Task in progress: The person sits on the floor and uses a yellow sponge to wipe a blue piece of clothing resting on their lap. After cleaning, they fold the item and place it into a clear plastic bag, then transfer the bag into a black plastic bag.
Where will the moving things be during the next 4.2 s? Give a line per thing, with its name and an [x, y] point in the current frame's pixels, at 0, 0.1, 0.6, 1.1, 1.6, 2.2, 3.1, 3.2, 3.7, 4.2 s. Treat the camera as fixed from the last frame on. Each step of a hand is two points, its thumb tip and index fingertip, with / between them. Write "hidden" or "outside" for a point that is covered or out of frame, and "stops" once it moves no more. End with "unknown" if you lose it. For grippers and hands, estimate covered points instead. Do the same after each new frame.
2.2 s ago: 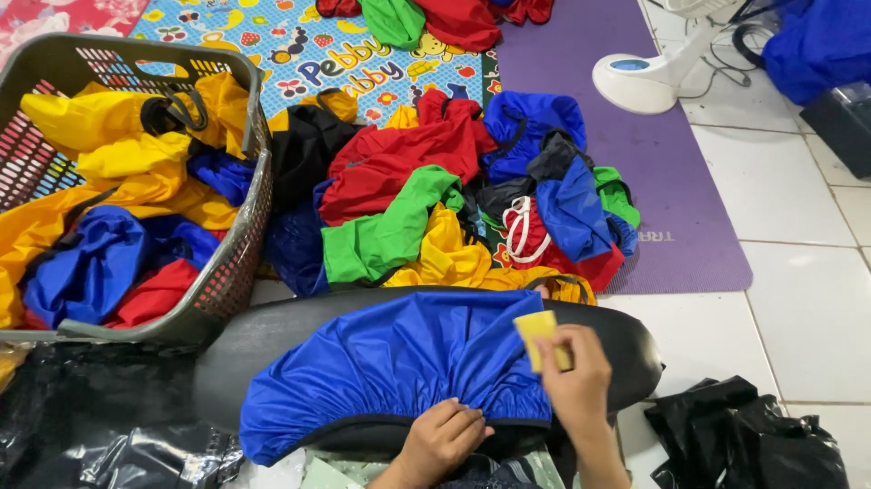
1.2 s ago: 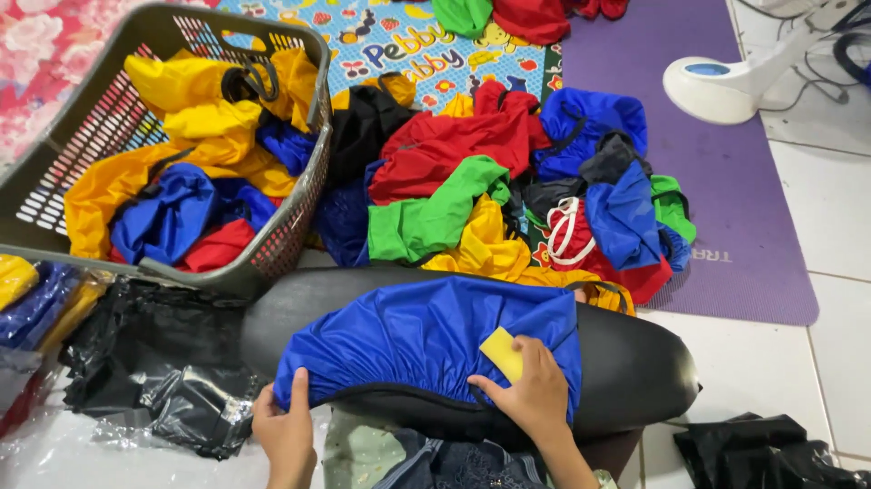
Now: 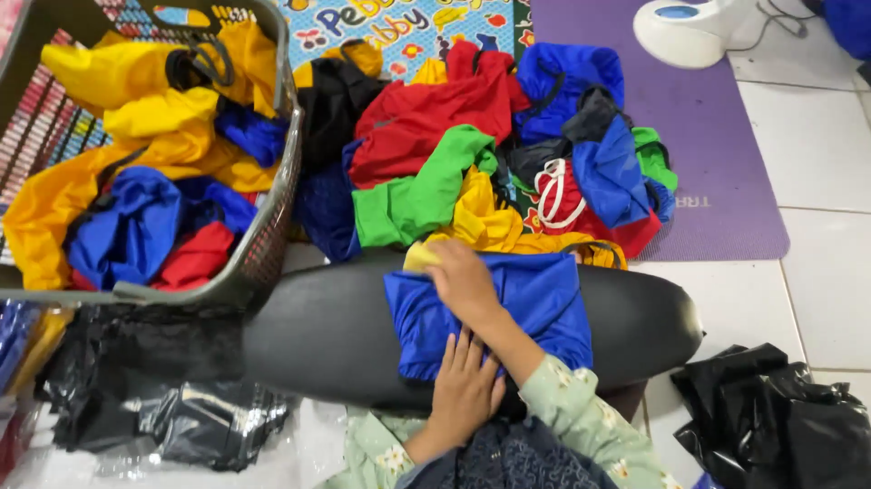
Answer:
blue elastic-edged fabric cover: [490, 315] [490, 313] [481, 308] [484, 310] [484, 313] [470, 311] [467, 325] [456, 331] [442, 333] [441, 327]
yellow sponge: [423, 257] [429, 268] [483, 348] [565, 297] [563, 375] [516, 359] [587, 271] [603, 278] [483, 285] [492, 295]
left hand: [501, 377]/[501, 342] [501, 376]/[502, 342] [498, 369]/[500, 332] [494, 371]/[518, 349] [545, 401]/[542, 354] [508, 408]/[515, 408] [448, 393]/[447, 375] [420, 378]/[402, 356] [399, 342]/[385, 316] [414, 342]/[383, 318]
right hand: [428, 267]/[427, 246] [432, 277]/[432, 252] [482, 352]/[477, 335] [549, 313]/[564, 297] [564, 376]/[568, 372] [526, 349]/[504, 339] [587, 272]/[605, 268] [605, 275]/[622, 279] [486, 290]/[502, 296] [500, 306]/[492, 300]

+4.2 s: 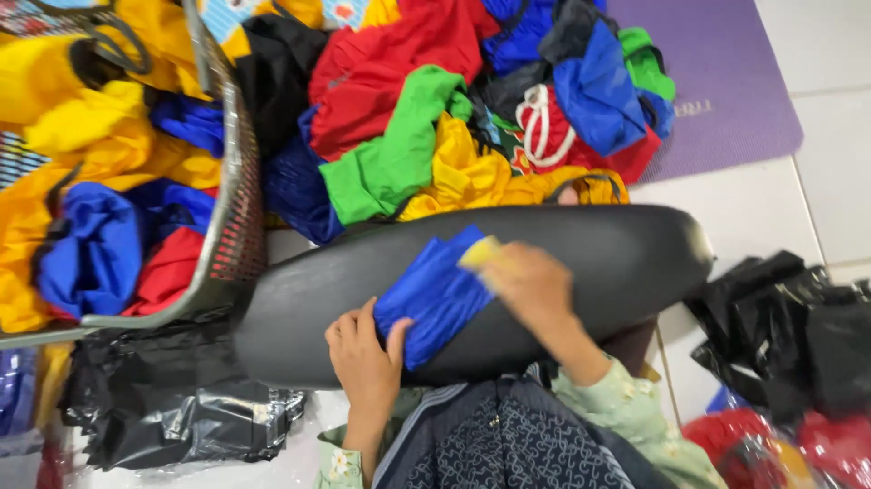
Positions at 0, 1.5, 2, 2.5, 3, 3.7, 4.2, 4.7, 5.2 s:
blue elastic-edged fabric cover: [433, 299] [514, 310] [517, 309] [534, 306] [525, 324] [479, 313] stops
yellow sponge: [482, 255] [616, 250] stops
left hand: [407, 319]/[371, 301] [485, 365]/[496, 356] [485, 365]/[512, 344] [510, 306]/[516, 257] [511, 299]/[499, 285] [397, 389]/[384, 376] [287, 418]/[255, 412] [224, 488]/outside outside
right hand: [491, 266]/[482, 261] [620, 245]/[629, 247] [562, 371]/[506, 318] [518, 331]/[528, 279] [491, 310]/[486, 263] [450, 308]/[444, 271] stops

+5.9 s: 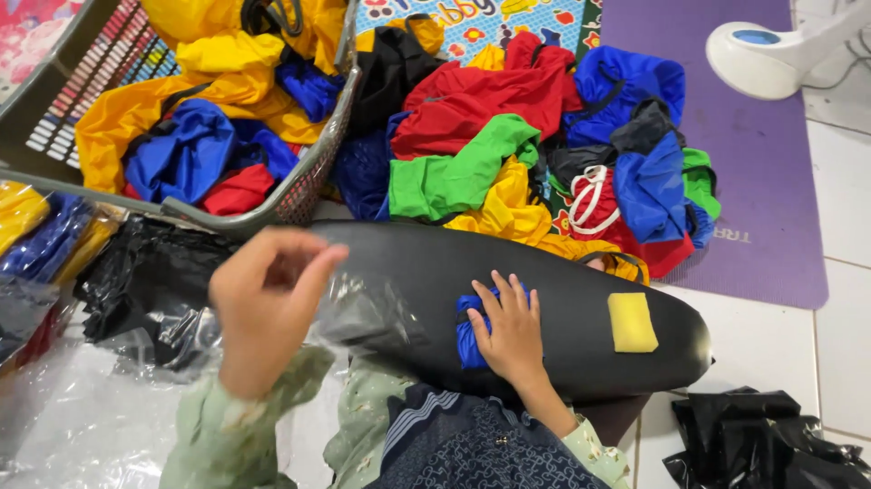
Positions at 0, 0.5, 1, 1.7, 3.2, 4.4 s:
blue elastic-edged fabric cover: [490, 330] [491, 331] [488, 329] [544, 336] [425, 278] [375, 244]
clear plastic bag: [347, 310] [368, 267] [352, 249] [400, 269] [416, 276] [411, 289]
left hand: [341, 249]/[324, 257] [416, 156]/[400, 127] [356, 321]/[360, 290] [439, 302]/[437, 293] [466, 355]/[489, 313] [417, 351]/[426, 343]
right hand: [472, 311]/[474, 283] [475, 311]/[478, 285] [487, 321]/[482, 288] [581, 318]/[581, 316] [458, 350]/[444, 331] [506, 307]/[497, 288]

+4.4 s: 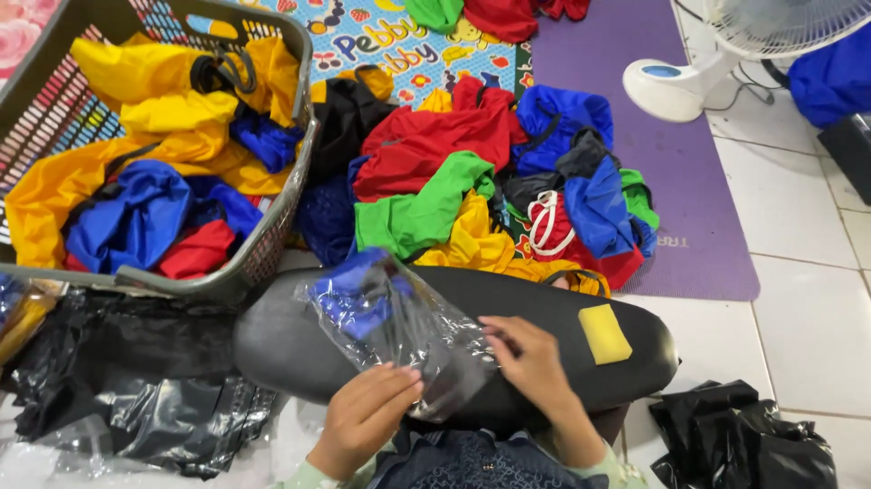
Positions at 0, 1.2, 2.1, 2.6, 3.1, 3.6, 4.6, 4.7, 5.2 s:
blue elastic-edged fabric cover: [357, 292] [499, 320] [487, 340] [481, 342] [485, 349] [481, 341] [478, 335] [470, 331] [463, 334]
clear plastic bag: [397, 333] [498, 336] [491, 375] [481, 382] [483, 386] [488, 322] [473, 313] [468, 312] [462, 314]
left hand: [413, 396]/[420, 386] [418, 345]/[457, 331] [439, 449]/[440, 454] [420, 418]/[453, 358] [443, 406]/[462, 384] [443, 328]/[456, 350] [475, 354]/[479, 314] [473, 348]/[469, 309] [474, 347]/[458, 308]
right hand: [490, 339]/[479, 321] [557, 351]/[554, 343] [572, 459]/[572, 453] [511, 428]/[510, 374] [514, 415]/[508, 395] [523, 332]/[512, 360] [474, 347]/[471, 307] [473, 339]/[471, 304] [472, 334]/[463, 305]

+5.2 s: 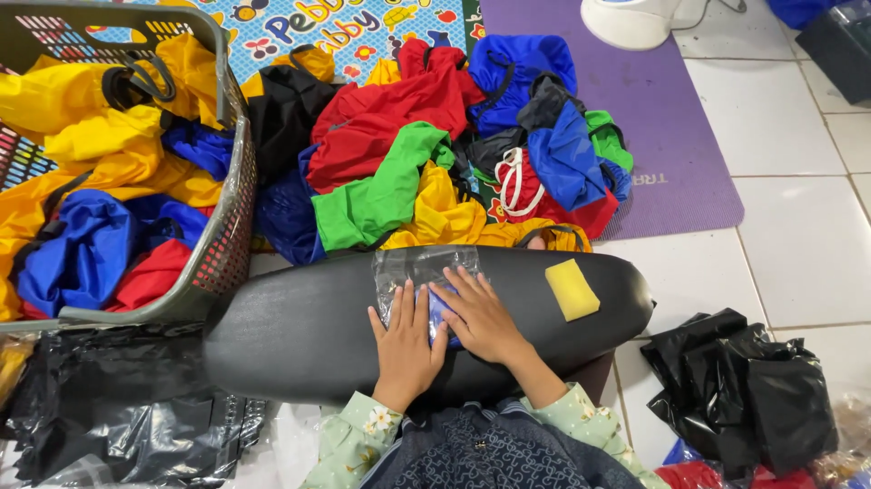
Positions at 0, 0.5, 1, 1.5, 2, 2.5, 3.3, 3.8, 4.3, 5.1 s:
blue elastic-edged fabric cover: [433, 315] [436, 320] [451, 348] [458, 379] [449, 345] [441, 341] [442, 339] [438, 343] stops
clear plastic bag: [429, 295] [433, 301] [451, 341] [458, 379] [442, 346] [438, 341] [439, 339] [438, 343] [427, 350] [430, 348]
left hand: [446, 326]/[425, 289] [433, 301]/[422, 279] [444, 359]/[441, 335] [415, 369]/[424, 361] [454, 342]/[452, 299] [450, 343]/[440, 301] [444, 340]/[439, 301] [436, 360]/[423, 319] [226, 402]/[183, 392] [244, 418]/[237, 395]
right hand: [442, 314]/[429, 285] [447, 318]/[436, 286] [461, 369]/[456, 327] [511, 358]/[502, 344] [457, 333]/[446, 296] [449, 331]/[442, 296] stops

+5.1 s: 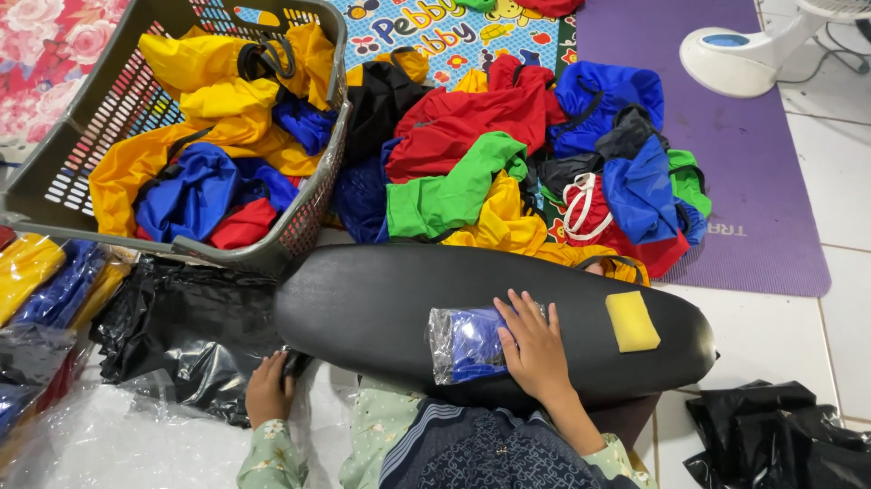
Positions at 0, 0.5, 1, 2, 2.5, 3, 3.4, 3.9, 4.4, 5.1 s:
blue elastic-edged fabric cover: [482, 344] [481, 345] [481, 343] [482, 344] [489, 348] [525, 363] [629, 367] [552, 392] [540, 349] [525, 365]
clear plastic bag: [476, 344] [476, 345] [475, 343] [477, 344] [482, 348] [522, 359] [632, 370] [552, 392] [545, 350] [527, 362]
black plastic bag: [207, 340] [207, 338] [211, 343] [223, 341] [185, 315] [441, 305] [435, 305] [450, 294] stops
left hand: [286, 374]/[285, 351] [276, 362]/[250, 341] [296, 373]/[292, 358] [244, 366]/[244, 354] [158, 307]/[153, 284] [408, 319]/[399, 344] [463, 322]/[483, 302] [482, 340]/[514, 301] [493, 351]/[519, 301] [498, 351]/[530, 311]
right hand: [501, 330]/[494, 301] [502, 331]/[495, 301] [501, 329]/[496, 302] [504, 330]/[497, 302] [505, 337]/[507, 304] [525, 372]/[534, 364] [657, 379]/[669, 336] [563, 392]/[558, 356] [630, 360]/[557, 341] [533, 358]/[531, 330]

